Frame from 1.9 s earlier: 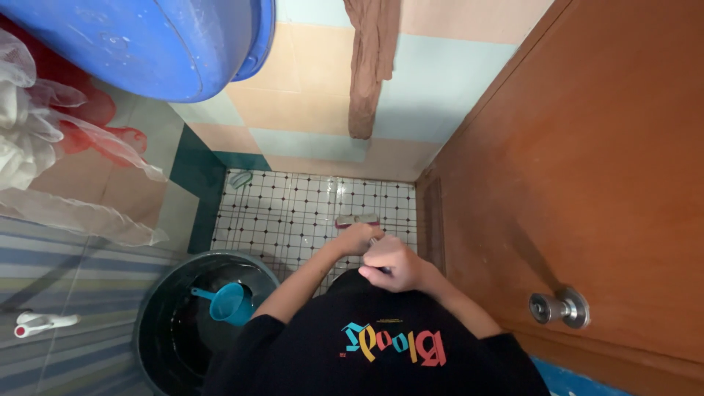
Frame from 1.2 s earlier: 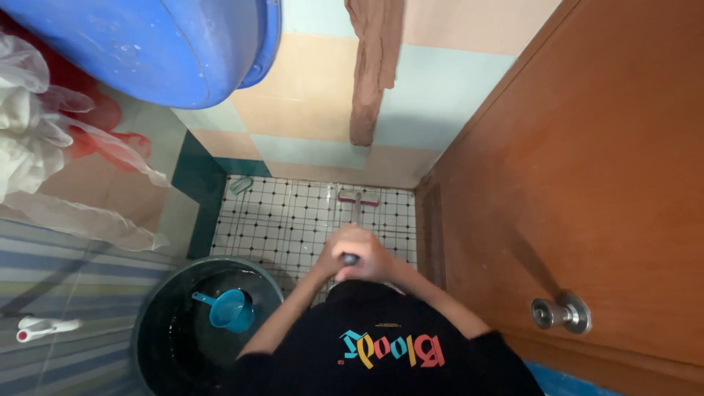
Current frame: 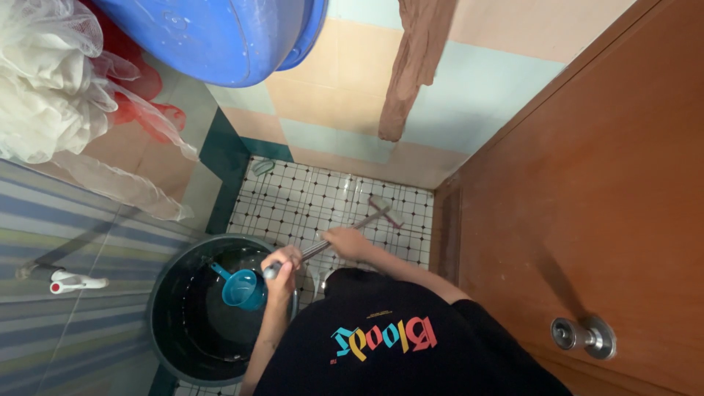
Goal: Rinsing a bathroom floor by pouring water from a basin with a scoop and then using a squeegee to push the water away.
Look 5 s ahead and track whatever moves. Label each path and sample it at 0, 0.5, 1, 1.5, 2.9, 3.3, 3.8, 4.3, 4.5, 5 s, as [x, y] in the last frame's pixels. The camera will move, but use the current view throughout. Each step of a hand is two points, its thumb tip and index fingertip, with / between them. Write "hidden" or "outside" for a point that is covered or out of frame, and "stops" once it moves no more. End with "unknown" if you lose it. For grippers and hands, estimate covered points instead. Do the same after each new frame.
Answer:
long-handled floor squeegee brush: [339, 238] [339, 242] [307, 264] [354, 238] [304, 277] [321, 240] [322, 254] [309, 261] [331, 246] [308, 276]
left hand: [291, 263]/[291, 271] [283, 268]/[283, 279] [224, 295]/[259, 289] [273, 253]/[294, 264] [224, 326]/[256, 324] [240, 257]/[267, 263] [239, 279]/[265, 285] [223, 294]/[254, 296] [253, 271]/[274, 278] [218, 304]/[248, 309]
right hand: [327, 248]/[321, 240] [324, 258]/[319, 249] [300, 273]/[298, 258] [340, 248]/[335, 238] [300, 289]/[291, 274] [314, 247]/[313, 237] [319, 262]/[314, 252] [307, 268]/[304, 261] [328, 254]/[323, 246] [310, 286]/[305, 275]

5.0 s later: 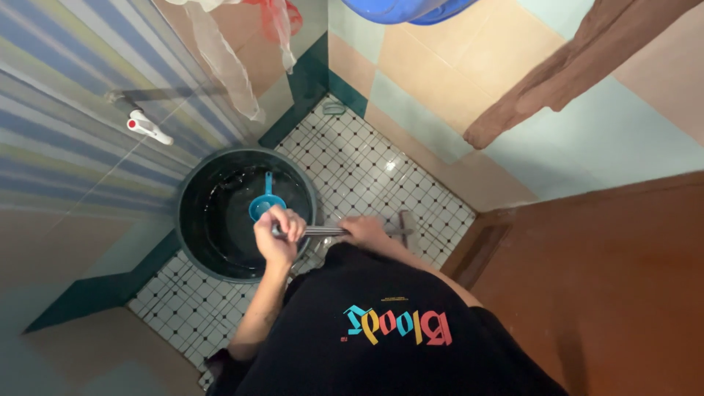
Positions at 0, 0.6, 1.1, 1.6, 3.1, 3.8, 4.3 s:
long-handled floor squeegee brush: [345, 231] [376, 223] [338, 237] [364, 223] [382, 221] [374, 221] [377, 226]
left hand: [264, 213]/[286, 231] [298, 200]/[310, 216] [256, 227]/[277, 245] [284, 211]/[298, 225] [316, 204]/[326, 218] [305, 203]/[316, 220] [316, 207]/[325, 227]
right hand: [338, 239]/[338, 228] [362, 229]/[364, 218] [326, 247]/[326, 233] [354, 229]/[353, 220] [371, 228]/[369, 216] [364, 225]/[361, 214] [360, 232]/[360, 221]

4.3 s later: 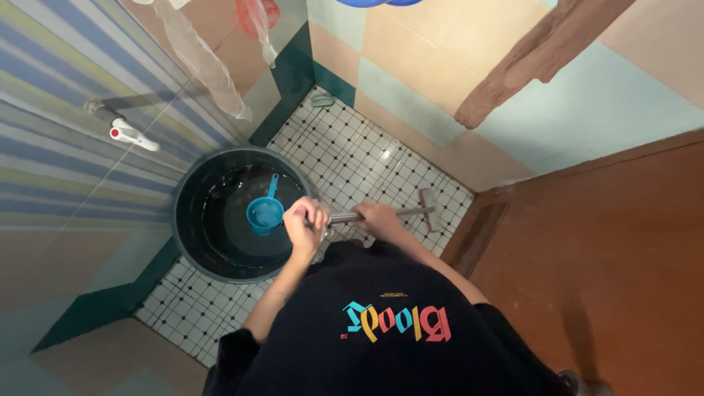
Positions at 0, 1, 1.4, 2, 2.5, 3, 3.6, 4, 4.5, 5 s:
long-handled floor squeegee brush: [367, 216] [370, 211] [348, 223] [376, 208] [348, 227] [378, 217] [384, 213] [376, 213] [371, 210] [382, 208]
left hand: [303, 203]/[315, 222] [299, 199]/[307, 216] [281, 217]/[296, 235] [299, 198]/[307, 213] [273, 233]/[287, 249] [311, 216]/[319, 234] [323, 204]/[332, 222] [314, 214]/[323, 230] [311, 220]/[325, 235] [324, 223]/[334, 239]
right hand: [353, 223]/[351, 212] [349, 220]/[348, 206] [329, 228]/[329, 220] [353, 218]/[348, 207] [328, 242]/[326, 232] [356, 230]/[357, 224] [361, 224]/[361, 213] [353, 225]/[353, 217] [350, 222]/[349, 216] [359, 228]/[358, 220]

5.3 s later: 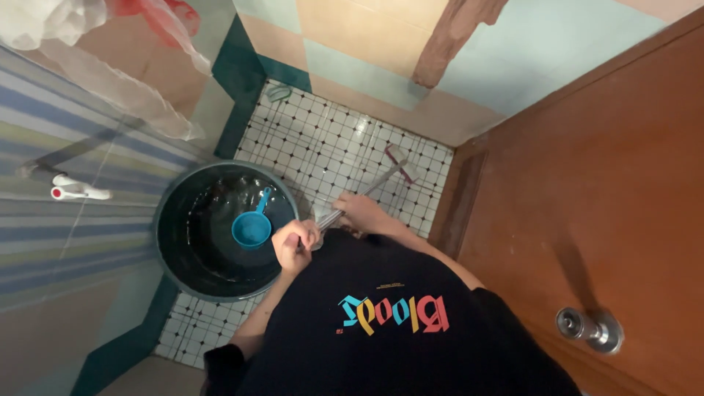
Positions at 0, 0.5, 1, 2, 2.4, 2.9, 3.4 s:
long-handled floor squeegee brush: [356, 199] [367, 194] [369, 191] [375, 188] [423, 170] [477, 184] [454, 202]
left hand: [295, 233]/[310, 246] [305, 229]/[314, 242] [309, 216]/[317, 230] [324, 223]/[336, 236] [420, 215]/[419, 214] [477, 226]/[512, 199] [462, 235]/[468, 227]
right hand: [340, 219]/[335, 210] [345, 216]/[339, 207] [344, 208]/[343, 202] [348, 207]/[349, 198] [394, 197]/[399, 174] [485, 237]/[503, 224] [526, 269]/[521, 262]

